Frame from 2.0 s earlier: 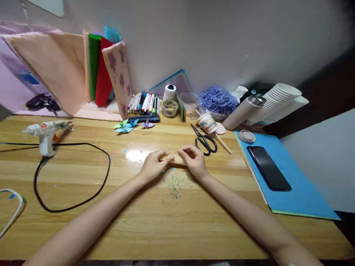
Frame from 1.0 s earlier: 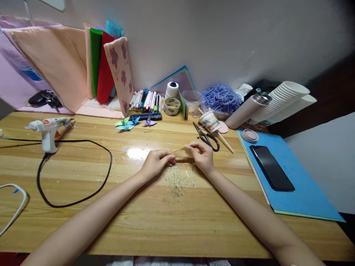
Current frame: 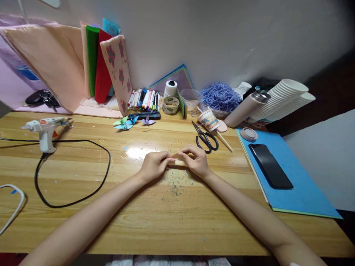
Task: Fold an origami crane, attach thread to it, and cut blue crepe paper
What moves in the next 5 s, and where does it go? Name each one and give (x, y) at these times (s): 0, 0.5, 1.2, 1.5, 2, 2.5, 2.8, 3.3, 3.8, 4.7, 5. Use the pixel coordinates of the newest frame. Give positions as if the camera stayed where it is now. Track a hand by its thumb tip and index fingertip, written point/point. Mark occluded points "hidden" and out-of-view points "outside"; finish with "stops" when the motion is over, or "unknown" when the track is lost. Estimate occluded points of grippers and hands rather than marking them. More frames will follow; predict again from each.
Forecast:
pale yellow origami paper: (177, 160) (179, 157) (175, 158) (171, 161) (171, 161) (172, 158) (173, 153) (173, 152) (174, 151) (175, 147) (175, 146)
left hand: (172, 158)/(171, 165) (171, 155)/(172, 160) (168, 143)/(171, 147) (167, 144)/(169, 147) (167, 146)/(166, 154) (171, 150)/(168, 157) (173, 152)/(174, 157) (176, 154)/(175, 159) (177, 157)/(176, 158) (178, 161)/(177, 149) (178, 161)/(176, 148)
right hand: (180, 153)/(179, 156) (181, 148)/(182, 150) (179, 149)/(181, 152) (176, 153)/(178, 159) (177, 153)/(178, 159) (178, 151)/(180, 156) (179, 149)/(180, 154) (180, 148)/(182, 154) (181, 148)/(182, 153) (184, 145)/(184, 150) (183, 145)/(183, 151)

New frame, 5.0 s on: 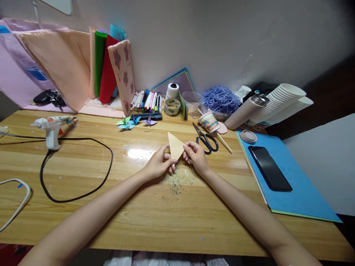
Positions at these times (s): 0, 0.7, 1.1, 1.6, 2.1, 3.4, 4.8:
pale yellow origami paper: (176, 146) (173, 148) (178, 146) (173, 150) (171, 148) (176, 154) (174, 157)
left hand: (179, 160)/(177, 148) (180, 164)/(172, 140) (176, 156)/(180, 147) (167, 145)/(172, 148) (166, 143)/(169, 146) (176, 155)/(172, 154) (175, 153)/(173, 158)
right hand: (184, 145)/(184, 151) (180, 151)/(181, 156) (183, 150)/(182, 155) (183, 151)/(183, 158) (184, 151)/(178, 151) (179, 153)/(184, 143) (180, 148)/(181, 155)

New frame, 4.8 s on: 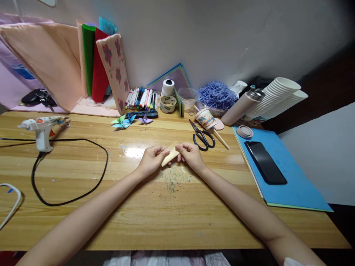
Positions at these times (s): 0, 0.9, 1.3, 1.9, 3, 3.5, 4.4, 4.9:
pale yellow origami paper: (170, 155) (171, 156) (171, 156) (171, 154) (170, 151) (169, 149) (168, 148) (165, 148)
right hand: (176, 146)/(177, 153) (175, 146)/(178, 158) (174, 148)/(179, 160) (173, 151)/(176, 163) (169, 157)/(175, 166) (169, 157)/(174, 168) (173, 156)/(178, 164) (167, 164)/(167, 149)

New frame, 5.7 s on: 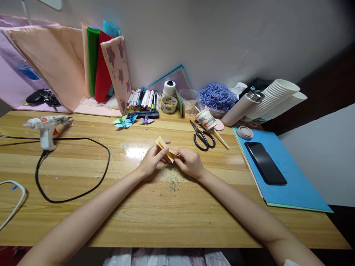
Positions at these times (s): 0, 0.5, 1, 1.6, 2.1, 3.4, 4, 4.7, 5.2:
pale yellow origami paper: (165, 149) (166, 149) (166, 153) (169, 151) (175, 153) (171, 153) stops
left hand: (169, 148)/(170, 142) (164, 146)/(165, 147) (166, 147)/(168, 147) (170, 151)/(172, 155) (177, 167)/(170, 139) (169, 151)/(170, 157) (170, 152)/(169, 160) (171, 152)/(165, 161) (168, 150)/(170, 157)
right hand: (176, 157)/(171, 156) (177, 152)/(173, 144) (180, 154)/(173, 152) (176, 150)/(176, 154) (177, 152)/(180, 153) (174, 150)/(177, 142) (173, 149)/(178, 151) (175, 147)/(176, 149) (174, 147)/(176, 148)

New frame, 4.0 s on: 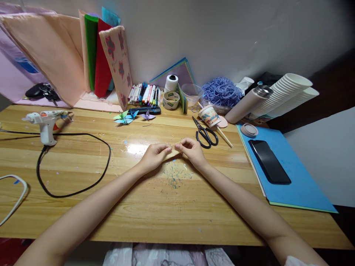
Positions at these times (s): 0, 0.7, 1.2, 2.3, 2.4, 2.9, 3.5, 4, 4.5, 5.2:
left hand: (172, 149)/(170, 157) (172, 149)/(166, 158) (169, 147)/(171, 154) (173, 148)/(173, 150) (173, 146)/(171, 149) (173, 145)/(172, 147) (172, 147)/(171, 151) (173, 146)/(172, 153) (174, 147)/(171, 149) (171, 145)/(169, 148)
right hand: (175, 146)/(180, 148) (177, 144)/(178, 146) (175, 144)/(177, 145) (175, 146)/(179, 147) (176, 143)/(177, 146) (175, 143)/(176, 150) (175, 145)/(176, 154) (175, 146)/(176, 156) (175, 148)/(177, 158) (173, 150)/(173, 163)

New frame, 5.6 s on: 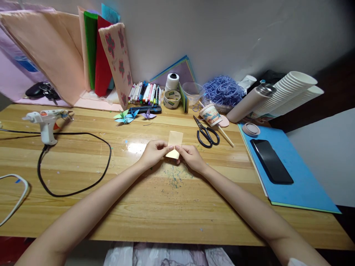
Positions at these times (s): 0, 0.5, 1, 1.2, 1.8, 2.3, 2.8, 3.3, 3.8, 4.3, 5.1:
pale yellow origami paper: (174, 145) (173, 144) (173, 143) (175, 143) (180, 142) (180, 140) (177, 141) (174, 138) (178, 145) (176, 142) (173, 144)
left hand: (176, 147)/(169, 154) (173, 146)/(167, 155) (172, 144)/(171, 150) (174, 147)/(172, 151) (172, 151)/(172, 151) (173, 147)/(171, 151) (170, 146)/(168, 151) (169, 144)/(165, 149) (170, 148)/(166, 152) (170, 145)/(165, 149) (170, 146)/(169, 149)
right hand: (176, 146)/(177, 159) (173, 150)/(174, 162) (172, 153)/(174, 163) (172, 152)/(176, 162) (173, 156)/(173, 158) (173, 152)/(173, 152) (178, 148)/(180, 147) (182, 145)/(183, 145) (182, 150)/(183, 151) (187, 144)/(186, 148) (174, 149)/(175, 150)

